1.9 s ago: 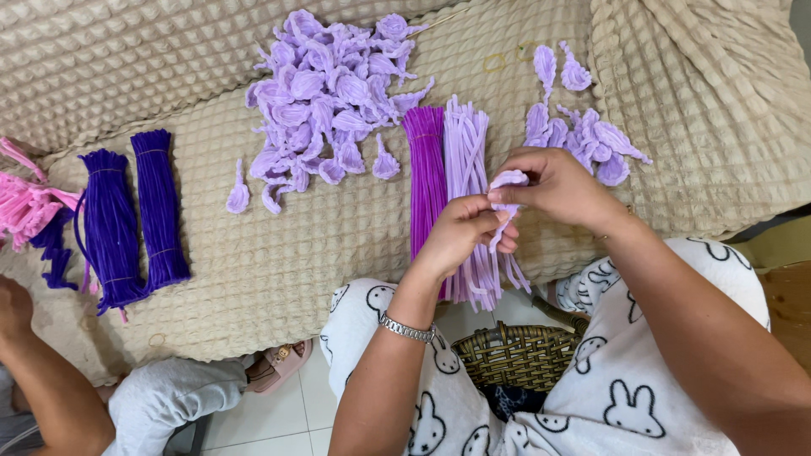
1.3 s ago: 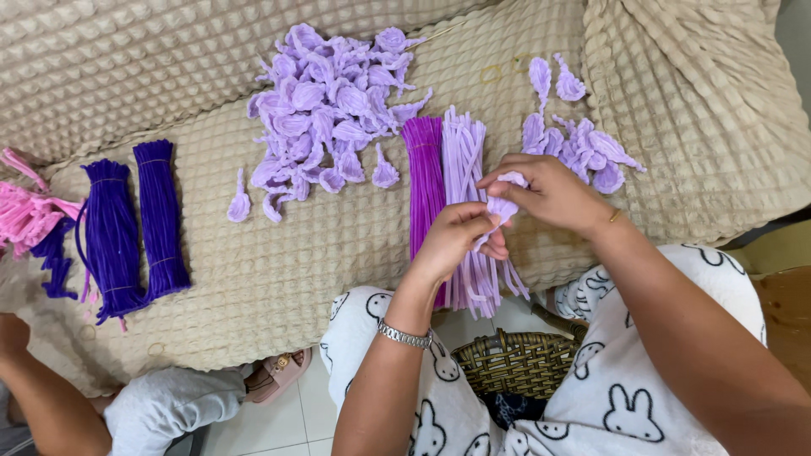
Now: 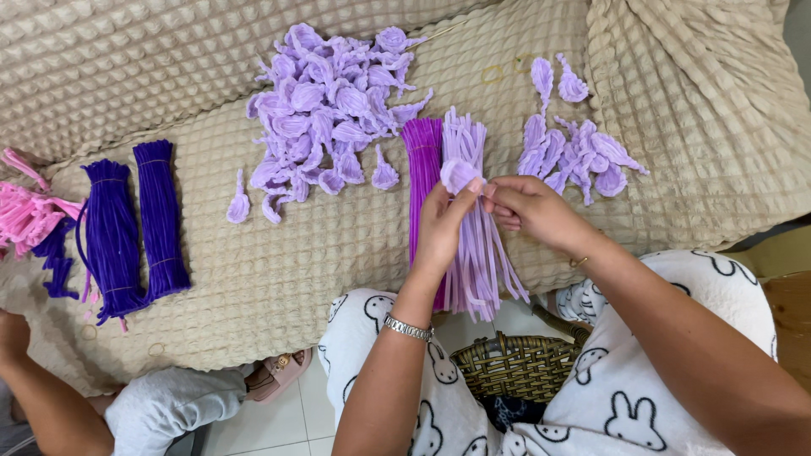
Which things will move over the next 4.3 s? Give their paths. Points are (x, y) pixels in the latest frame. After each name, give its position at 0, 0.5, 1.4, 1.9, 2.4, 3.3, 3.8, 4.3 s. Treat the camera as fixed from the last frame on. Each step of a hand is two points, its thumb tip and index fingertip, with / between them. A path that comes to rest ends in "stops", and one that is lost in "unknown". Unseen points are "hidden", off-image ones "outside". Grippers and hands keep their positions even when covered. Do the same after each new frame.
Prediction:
lavender pipe-cleaner petal: (459, 176) (463, 189) (444, 183) (457, 185) (453, 190) (477, 198) (504, 191) (504, 192)
left hand: (480, 179)/(482, 185) (481, 187)/(480, 212) (468, 177)/(462, 208) (474, 186)/(475, 211) (469, 180)/(479, 207) (494, 220)/(489, 217) (511, 216)/(497, 235) (506, 208)/(501, 234)
right hand: (487, 191)/(487, 208) (486, 208)/(484, 221) (488, 206)/(478, 191) (478, 210)/(490, 212) (483, 193)/(480, 213) (489, 205)/(489, 183) (489, 179)/(488, 186) (489, 180)/(482, 183)

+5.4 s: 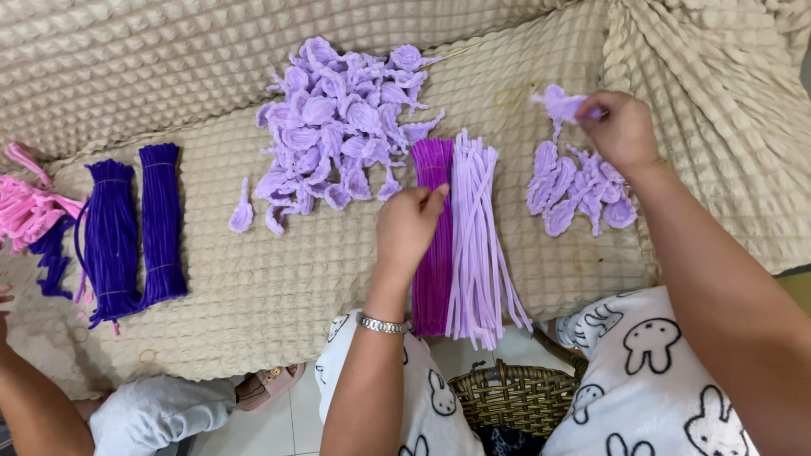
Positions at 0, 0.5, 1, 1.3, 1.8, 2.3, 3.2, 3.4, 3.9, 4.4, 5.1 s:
lavender pipe-cleaner petal: (566, 106) (516, 222) (503, 208) (506, 205) (523, 209) (554, 216) (552, 207) (547, 214) (543, 206) (406, 133) (408, 134)
lavender pipe-cleaner petal: (627, 178) (627, 178) (627, 178) (627, 178) (627, 178) (627, 178) (627, 178) (627, 178) (627, 178) (616, 179) (536, 184)
left hand: (448, 194)/(440, 214) (512, 238)/(518, 256) (506, 224)/(516, 241) (507, 221)/(520, 234) (519, 225)/(525, 246) (550, 235)/(548, 261) (546, 228)/(548, 257) (539, 234)/(543, 261) (523, 221)/(532, 254) (436, 157)/(399, 144) (538, 213)/(531, 236)
right hand: (579, 121)/(575, 110) (499, 224)/(499, 216) (486, 209)/(487, 205) (481, 218)/(476, 226) (502, 208)/(517, 226) (530, 214)/(528, 213) (530, 205)/(520, 200) (532, 201)/(519, 207) (528, 196)/(520, 204) (623, 194)/(627, 170) (514, 194)/(528, 201)

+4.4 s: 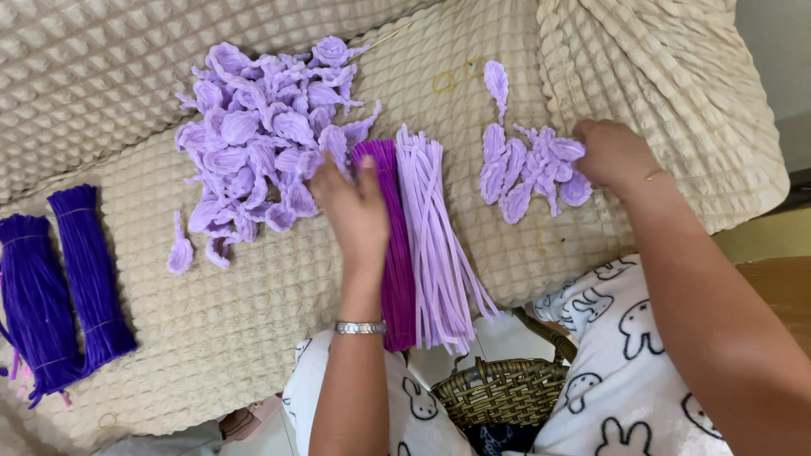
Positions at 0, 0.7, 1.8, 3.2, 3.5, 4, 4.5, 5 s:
lavender pipe-cleaner petal: (566, 148) (480, 175) (479, 188) hidden hidden hidden hidden hidden
lavender pipe-cleaner petal: (495, 81) (495, 81) (495, 81) (492, 83) (466, 90) (497, 189) (473, 187) (472, 190)
left hand: (372, 161)/(331, 152) (487, 206)/(483, 230) (484, 212)/(483, 235) (363, 166)/(326, 167) (415, 173)/(405, 159) (487, 217)/(490, 223) (464, 205)/(474, 214) (466, 207)/(481, 222)
right hand: (575, 164)/(576, 138) (459, 190)/(475, 195) (463, 184)/(481, 196) (490, 132)/(484, 109) (478, 146)/(468, 134) (460, 202)/(465, 196) (460, 195)/(469, 209) (464, 190)/(480, 196)

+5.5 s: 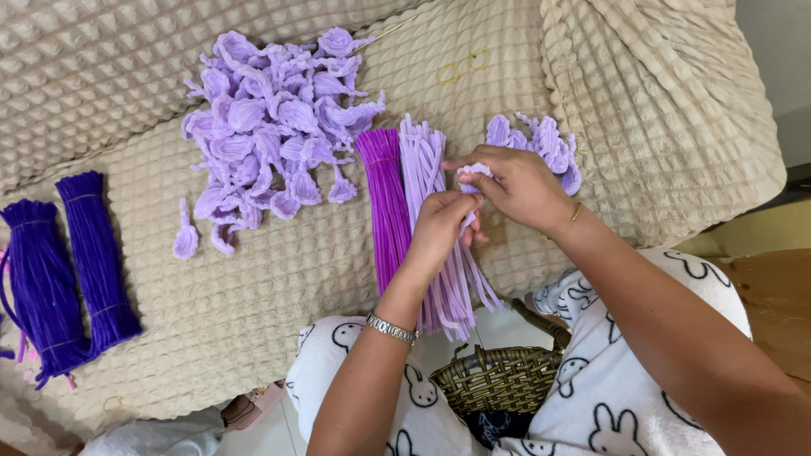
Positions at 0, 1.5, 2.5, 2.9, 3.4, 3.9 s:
lavender pipe-cleaner petal: (474, 177) (472, 177) (276, 137) hidden hidden hidden
lavender pipe-cleaner petal: (498, 130) (498, 130) (498, 130) (491, 131) (486, 178) (469, 182)
left hand: (484, 197)/(485, 221) (471, 206)/(473, 233) (297, 145)/(315, 167) (380, 178)/(347, 169) (483, 194)/(491, 202) (475, 210)/(474, 220)
right hand: (456, 176)/(452, 172) (448, 181)/(477, 206) (521, 126)/(521, 119) (490, 127)/(498, 115) (482, 187)/(484, 157) (454, 194)/(462, 186)

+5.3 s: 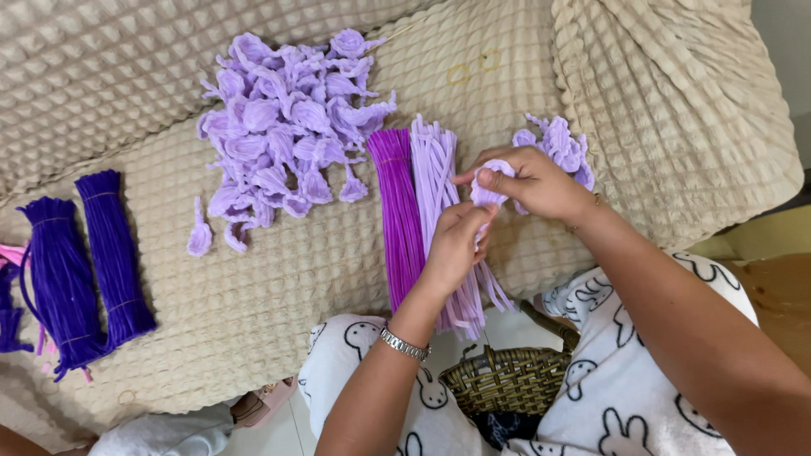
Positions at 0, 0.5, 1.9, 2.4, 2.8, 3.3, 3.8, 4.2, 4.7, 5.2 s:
lavender pipe-cleaner petal: (492, 182) (499, 185) (485, 185) (490, 177) (260, 116) hidden hidden hidden hidden hidden
lavender pipe-cleaner petal: (558, 133) (558, 133) (558, 133) (558, 133) (559, 130) (507, 162) (481, 190) (485, 185) (475, 190) (481, 194)
left hand: (495, 207)/(485, 227) (497, 209)/(488, 231) (481, 203)/(468, 228) (480, 196)/(473, 222) (347, 151)/(356, 177) (485, 190)/(470, 190) (484, 209)/(493, 230) (482, 204)/(497, 237) (479, 214)/(477, 223) (477, 201)/(484, 218)
right hand: (475, 176)/(461, 185) (471, 186)/(460, 184) (471, 176)/(500, 197) (476, 163)/(508, 191) (551, 129)/(567, 124) (499, 147)/(503, 128) (470, 194)/(466, 180) (478, 186)/(496, 200) (465, 194)/(483, 205) (465, 205)/(469, 198)

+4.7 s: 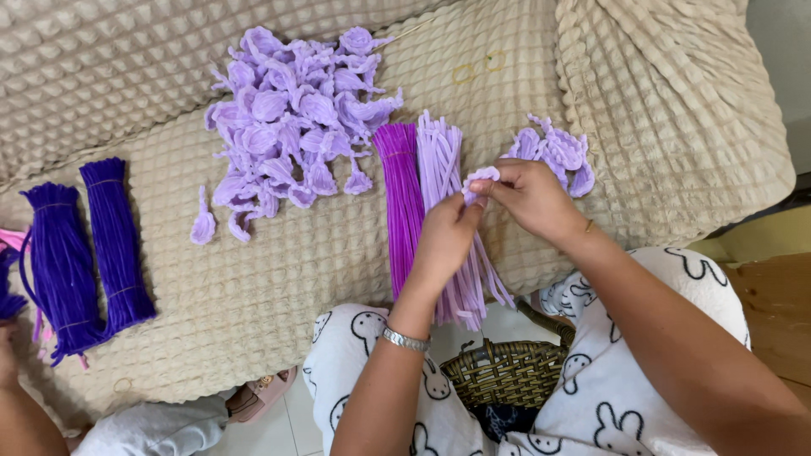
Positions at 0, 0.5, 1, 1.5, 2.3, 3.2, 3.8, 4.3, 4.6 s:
lavender pipe-cleaner petal: (479, 182) (485, 186) (492, 186) (474, 180) (491, 178) (482, 180) (499, 184) (486, 169) (501, 180)
left hand: (482, 207)/(479, 217) (480, 195)/(487, 212) (503, 200)/(508, 224) (470, 189)/(489, 213) (489, 199)/(506, 214) (470, 195)/(478, 219) (495, 203)/(499, 231) (479, 194)/(490, 220) (496, 204)/(499, 231)
right hand: (470, 187)/(486, 199) (469, 197)/(473, 191) (469, 182)/(469, 185) (470, 167)/(455, 171) (465, 170)/(472, 193) (468, 171)/(492, 191) (483, 162)/(504, 182) (515, 118)/(499, 172) (474, 191)/(515, 205)

